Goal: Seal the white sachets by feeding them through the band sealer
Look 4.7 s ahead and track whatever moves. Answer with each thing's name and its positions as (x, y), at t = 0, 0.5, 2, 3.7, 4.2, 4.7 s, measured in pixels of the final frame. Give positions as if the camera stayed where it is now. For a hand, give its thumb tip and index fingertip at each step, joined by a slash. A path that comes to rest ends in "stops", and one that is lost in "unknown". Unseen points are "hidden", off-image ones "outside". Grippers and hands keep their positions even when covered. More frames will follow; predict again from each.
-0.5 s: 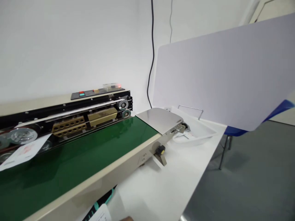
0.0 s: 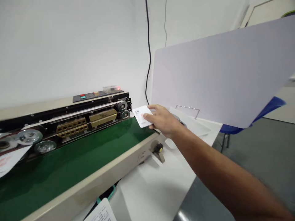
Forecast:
white printed sachet: (143, 116) (124, 113) outside outside outside hidden
white printed sachet: hidden outside (115, 197) (135, 109) (128, 113) (114, 121)
right hand: (143, 115)/(144, 109) (124, 113)/(127, 113) (122, 196)/(120, 194) (138, 108)/(137, 107) (130, 109)/(130, 109) outside/(103, 212)

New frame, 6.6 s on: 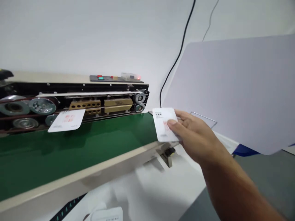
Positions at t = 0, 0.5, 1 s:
white printed sachet: (165, 124) (150, 109) (129, 119)
right hand: (165, 119)/(162, 113) (148, 105)/(148, 106) (130, 165)/(136, 153)

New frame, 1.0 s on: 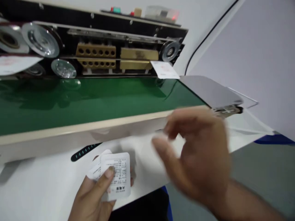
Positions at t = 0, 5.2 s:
white printed sachet: (115, 176) outside
left hand: (111, 163)/(103, 153) (87, 163)/(88, 174)

